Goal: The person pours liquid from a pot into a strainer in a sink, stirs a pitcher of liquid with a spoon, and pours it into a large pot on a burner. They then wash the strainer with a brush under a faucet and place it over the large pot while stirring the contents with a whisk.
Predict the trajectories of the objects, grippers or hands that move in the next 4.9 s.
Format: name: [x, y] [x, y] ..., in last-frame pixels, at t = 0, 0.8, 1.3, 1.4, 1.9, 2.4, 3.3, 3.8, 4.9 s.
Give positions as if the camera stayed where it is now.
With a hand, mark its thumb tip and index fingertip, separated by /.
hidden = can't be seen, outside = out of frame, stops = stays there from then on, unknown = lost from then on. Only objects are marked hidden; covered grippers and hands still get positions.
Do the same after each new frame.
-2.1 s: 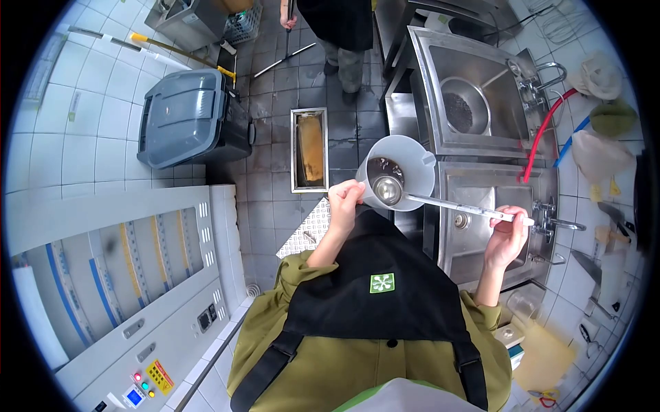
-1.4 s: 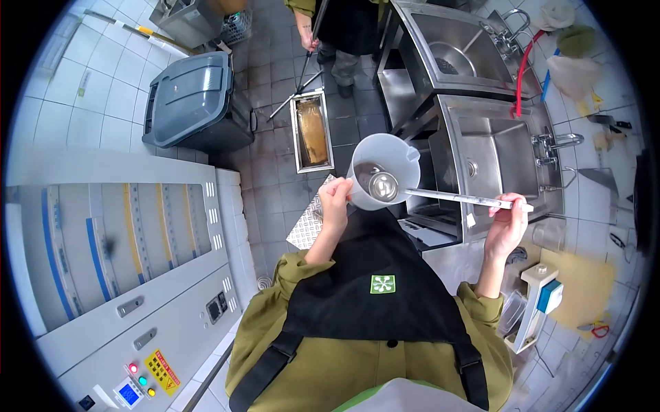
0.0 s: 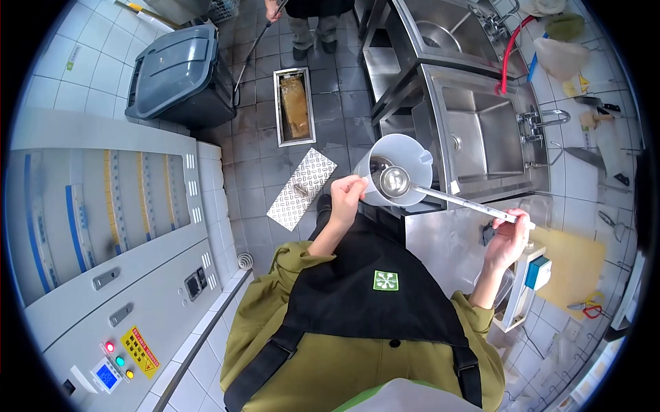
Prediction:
translucent plastic pitcher: [397, 170] [410, 162] [413, 164] [414, 162] [420, 157] [417, 151] [414, 150] [428, 142] hidden
long steel ladle: [450, 198] [456, 171] [458, 175] [460, 176] [461, 173] [460, 169] [467, 163] [471, 159] [468, 163]
left hand: [365, 180]/[362, 196] [379, 171]/[378, 187] [383, 174]/[382, 188] [385, 172]/[383, 187] [389, 166]/[386, 180] [388, 159]/[385, 175] [384, 153]/[379, 171] [396, 143]/[390, 160] unknown
right hand: [525, 219]/[514, 213] [525, 176]/[512, 175] [522, 180]/[509, 177] stops

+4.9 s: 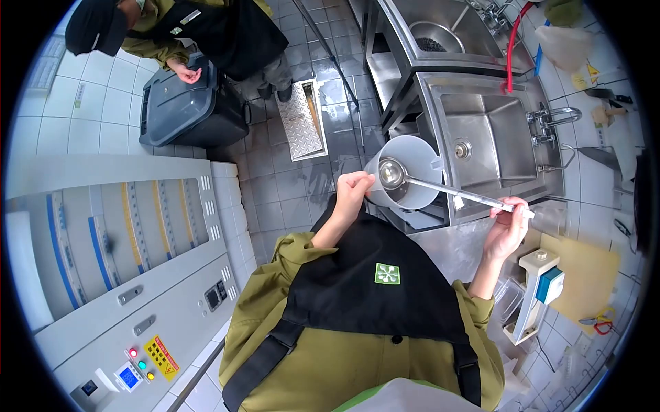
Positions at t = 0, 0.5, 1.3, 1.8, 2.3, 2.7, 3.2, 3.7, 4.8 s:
translucent plastic pitcher: hidden [404, 175] [393, 132] [383, 63] [384, 0] outside outside stops
long steel ladle: [452, 192] [451, 194] [438, 147] [403, 76] [449, 37] outside outside outside outside
right hand: [523, 207]/[510, 201] [524, 211]/[510, 205] [521, 179]/[500, 174] [427, 130]/[433, 127] [516, 57]/[506, 53] outside outside outside outside

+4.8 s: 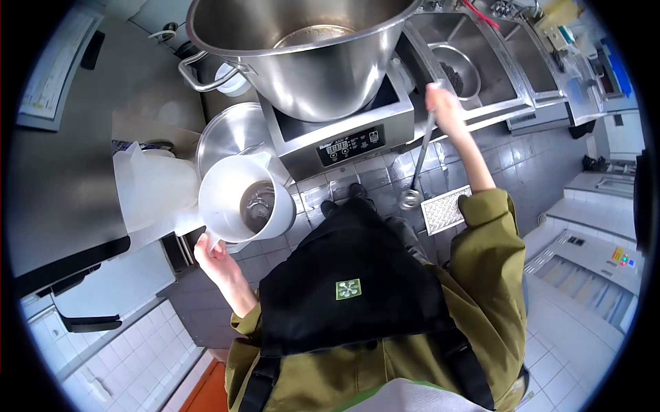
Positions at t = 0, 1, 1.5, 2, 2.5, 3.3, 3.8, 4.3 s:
translucent plastic pitcher: [245, 199] [243, 179] [233, 182] [152, 146] [152, 80] [150, 57] [182, 13] [168, 42]
long steel ladle: [422, 157] hidden hidden hidden [518, 121] [554, 98] [554, 99] [564, 108]
left hand: [200, 237]/[210, 247] [192, 207]/[198, 214] [182, 212]/[193, 220] [43, 187]/[65, 197] unknown
right hand: [431, 87]/[430, 105] [348, 155]/[358, 158] [348, 154]/[356, 158] [411, 115]/[426, 123] [520, 78]/[522, 88] [580, 85]/[568, 92] [589, 89]/[574, 92] [618, 129]/[605, 117]

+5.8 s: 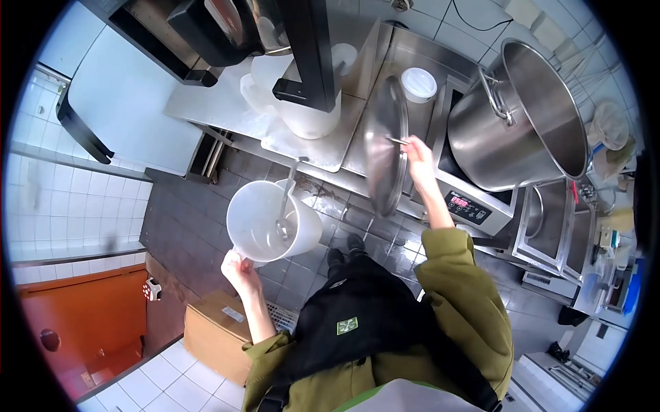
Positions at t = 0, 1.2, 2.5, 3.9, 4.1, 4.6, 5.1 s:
translucent plastic pitcher: [272, 220] [392, 138] stops
round steel pot lid: [386, 144] [171, 196] outside hidden hidden hidden hidden
left hand: [235, 252]/[245, 258] [180, 230]/[184, 231] [136, 127]/[140, 126] [394, 289]/[396, 280] [490, 277]/[493, 271] [541, 198]/[538, 192] [529, 183]/[526, 180]
right hand: [406, 146]/[403, 147] [173, 193]/[182, 196] outside [477, 314]/[479, 309] [529, 284]/[529, 280] [534, 231]/[530, 233] [537, 232]/[534, 234]

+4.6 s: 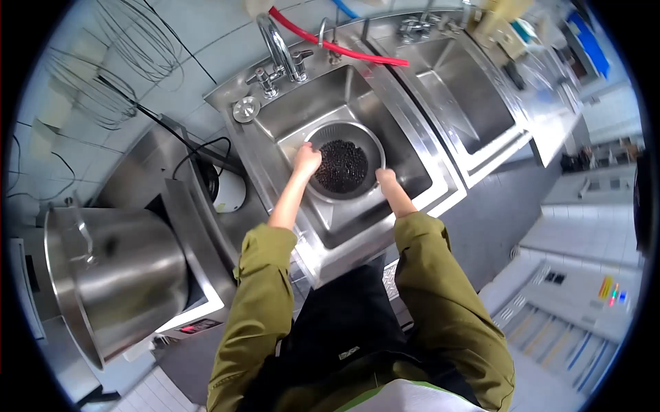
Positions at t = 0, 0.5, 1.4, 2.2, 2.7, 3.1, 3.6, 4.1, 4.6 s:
perforated steel colander: [343, 162] [341, 159] [256, 263] [48, 269] [48, 271] [48, 277] [53, 281] [56, 289] [37, 306]
left hand: [315, 154]/[308, 147] [299, 143]/[296, 141] [68, 277]/[78, 251] [53, 333]/[52, 328] [59, 330]/[58, 330] [60, 330]/[57, 332] [59, 328]/[53, 325] [62, 331]/[58, 333] [63, 348]/[61, 353]
right hand: [376, 171]/[377, 176] [380, 171]/[382, 172] [612, 86]/[618, 107] [24, 222]/[30, 212] [37, 236]/[38, 222] [43, 253]/[39, 238] [46, 261]/[43, 246] [48, 274]/[41, 261] [47, 308]/[39, 301]

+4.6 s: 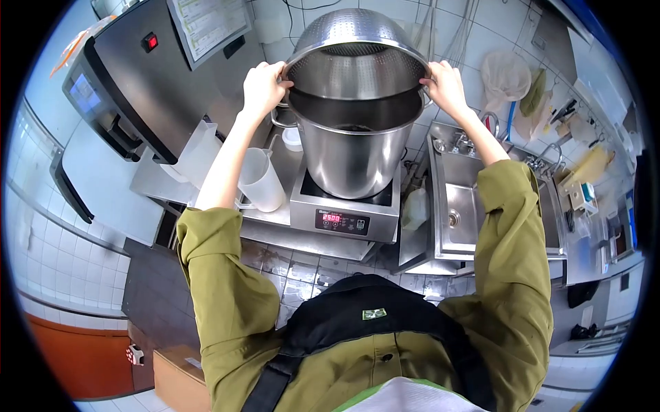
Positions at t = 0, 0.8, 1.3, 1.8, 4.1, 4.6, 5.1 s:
perforated steel colander: [357, 56] [508, 150] [461, 214] [449, 209] [437, 162] hidden hidden
large wire whisk: [426, 36] [426, 36] [426, 36] [426, 36] [383, 84] [342, 72] [378, 93]
left hand: [290, 83]/[282, 78] [517, 93]/[515, 85] [500, 187]/[495, 179] [494, 130]/[490, 123] [329, 230]/[331, 227] [289, 206]/[294, 206] [298, 191]/[302, 191]
right hand: [425, 81]/[425, 74] [557, 178]/[554, 180] [502, 220]/[501, 222] [474, 222]/[469, 225] outside [329, 51]/[335, 46] [366, 47]/[371, 44]

